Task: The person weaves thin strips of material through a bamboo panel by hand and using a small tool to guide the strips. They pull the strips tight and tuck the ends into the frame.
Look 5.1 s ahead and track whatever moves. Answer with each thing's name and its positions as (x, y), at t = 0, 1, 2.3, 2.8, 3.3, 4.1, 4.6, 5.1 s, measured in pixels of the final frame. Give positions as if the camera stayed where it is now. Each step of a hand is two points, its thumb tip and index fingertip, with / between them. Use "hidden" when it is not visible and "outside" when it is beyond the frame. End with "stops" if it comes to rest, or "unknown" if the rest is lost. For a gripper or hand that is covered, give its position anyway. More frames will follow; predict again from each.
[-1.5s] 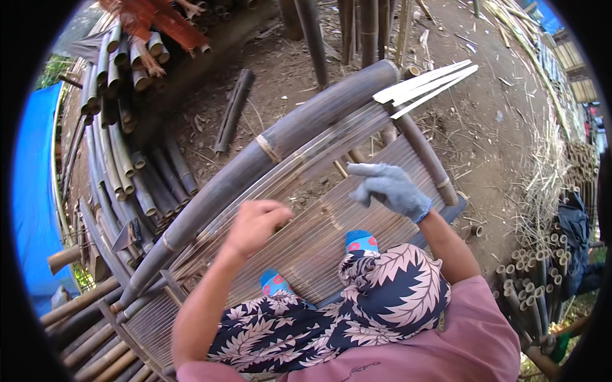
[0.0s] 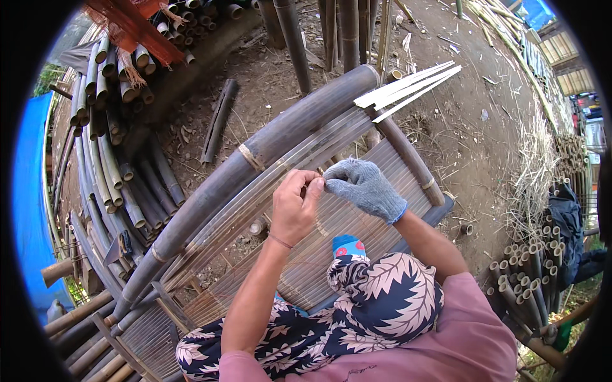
thin reddish-brown weaving strip: (322, 181) (324, 182) (324, 176) (338, 179) (292, 166) (300, 262) stops
left hand: (322, 182)/(319, 181) (313, 182)/(314, 183) (319, 177)/(322, 176) (328, 178)/(328, 181) (270, 178)/(272, 184) (210, 281)/(203, 278) (226, 259)/(225, 258) (77, 325)/(78, 312)
right hand: (331, 183)/(329, 180) (339, 177)/(339, 169) (342, 176)/(340, 163) (355, 165)/(354, 163) (562, 137)/(561, 129) (329, 208)/(330, 193) (266, 262)/(246, 232) (121, 324)/(93, 315)

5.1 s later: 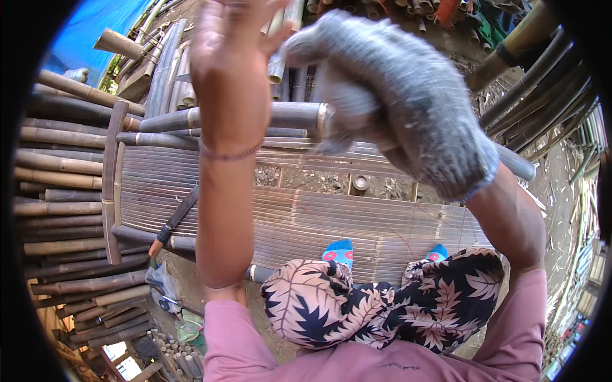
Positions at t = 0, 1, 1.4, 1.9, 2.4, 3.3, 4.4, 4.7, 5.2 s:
thin reddish-brown weaving strip: (402, 239) (407, 184) (384, 200) (409, 225) (448, 226) (410, 244) (412, 240) (413, 236) (436, 240)
left hand: outside/(320, 0) (422, 177)/(414, 188) (264, 138)/(265, 154) (189, 102)/(197, 101) (340, 135)/(339, 132) (442, 232)/(438, 234) (448, 231)/(441, 226) (443, 208)/(445, 213) (424, 254)/(421, 261)
right hand: (334, 112)/(316, 41) (439, 204)/(446, 174) (486, 204)/(480, 210) (417, 281)/(417, 282) (497, 215)/(496, 223) (441, 242)/(439, 246) (448, 235)/(445, 235) (448, 265)/(442, 268) (473, 259)/(474, 256)

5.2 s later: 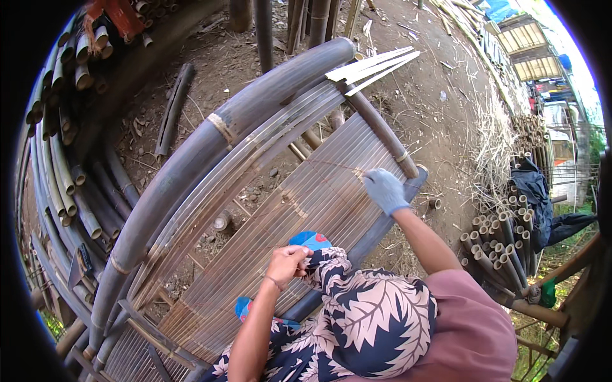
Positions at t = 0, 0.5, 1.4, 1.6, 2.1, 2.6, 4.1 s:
thin reddish-brown weaving strip: (330, 186) (329, 183) (260, 215) (261, 230) (240, 225) (208, 206) (226, 199)
left hand: (307, 248)/(312, 253) (297, 232)/(303, 236) (254, 230)/(256, 228) (258, 236)/(258, 232) (235, 226)/(245, 219) (203, 212)/(203, 205) (221, 210)/(225, 206)
right hand: (371, 184)/(370, 177) (352, 166)/(357, 164) (301, 223)/(275, 208) (274, 236)/(248, 214) (257, 226)/(264, 216) (217, 212)/(214, 203) (232, 194)/(224, 178)

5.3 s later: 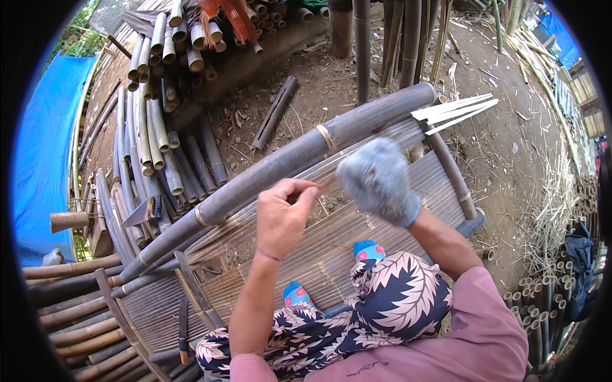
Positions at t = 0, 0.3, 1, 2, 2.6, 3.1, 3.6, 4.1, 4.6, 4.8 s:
thin reddish-brown weaving strip: (328, 183) (361, 184) (235, 257) (180, 247) (231, 270) (271, 239) (276, 238) (294, 271) (275, 260) (272, 249)
left hand: (311, 187)/(311, 186) (355, 179)/(360, 177) (217, 242)/(206, 241) (91, 256)/(95, 255) (93, 310)/(92, 305) (268, 236)/(279, 242) (274, 257)/(282, 263) (291, 296)/(294, 300) (267, 247)/(278, 245) (272, 255)/(283, 259)
right hand: (346, 173)/(347, 166) (369, 188)/(362, 190) (471, 174)/(473, 157) (287, 190)/(300, 192) (408, 109)/(413, 107) (267, 284)/(272, 279) (289, 276)/(286, 262) (302, 237)/(298, 248) (291, 288)/(294, 284) (279, 265)/(274, 252)

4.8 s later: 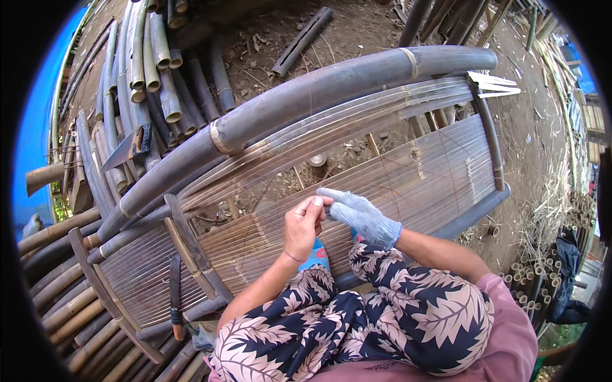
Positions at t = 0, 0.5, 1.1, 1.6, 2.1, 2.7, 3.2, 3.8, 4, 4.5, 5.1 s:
thin reddish-brown weaving strip: (317, 189) (326, 219) (320, 187) (377, 190) (373, 199) (352, 183) (316, 204) (317, 173) (320, 166) (294, 155) (313, 154)
left hand: (318, 198)/(329, 204) (324, 246)/(332, 246) (301, 195)/(311, 183) (308, 197)/(315, 197) (305, 207)/(310, 210) (321, 186)/(328, 193) (309, 207)/(308, 213) (303, 179)/(315, 166) (315, 177)/(318, 159) (287, 160)/(281, 150) (305, 161)/(310, 166)
right hand: (328, 212)/(317, 194) (329, 181)/(319, 189) (324, 208)/(321, 206) (347, 230)/(345, 219) (407, 205)/(411, 205) (396, 173)/(399, 187) (334, 206)/(307, 182) (342, 196)/(355, 191) (338, 178)/(350, 166) (306, 169)/(303, 150) (332, 163)/(330, 133)

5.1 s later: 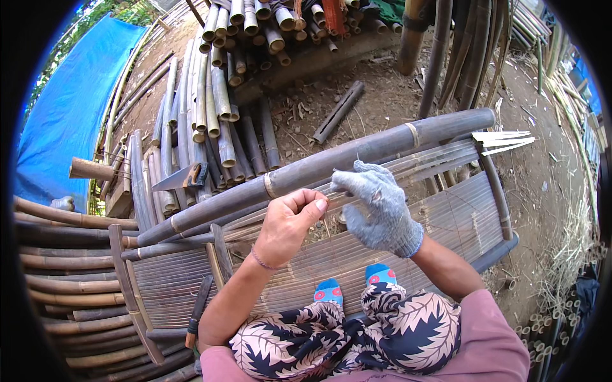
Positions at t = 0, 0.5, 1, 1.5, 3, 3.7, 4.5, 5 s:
thin reddish-brown weaving strip: (331, 197) (330, 199) (324, 190) (328, 195) (291, 242) (301, 247) (289, 248) (292, 250)
left hand: (325, 199)/(329, 204) (308, 203)/(316, 202) (321, 194)/(319, 190) (320, 193)/(322, 198) (284, 261)/(287, 254) (296, 261)/(293, 258) (140, 285)/(141, 290) (156, 271)/(158, 275)
right hand: (342, 204)/(340, 185) (353, 197)/(352, 193) (332, 198)/(332, 189) (338, 198)/(337, 187) (542, 239)/(547, 239) (317, 274)/(308, 239) (406, 187)/(405, 187) (370, 225)/(371, 219)

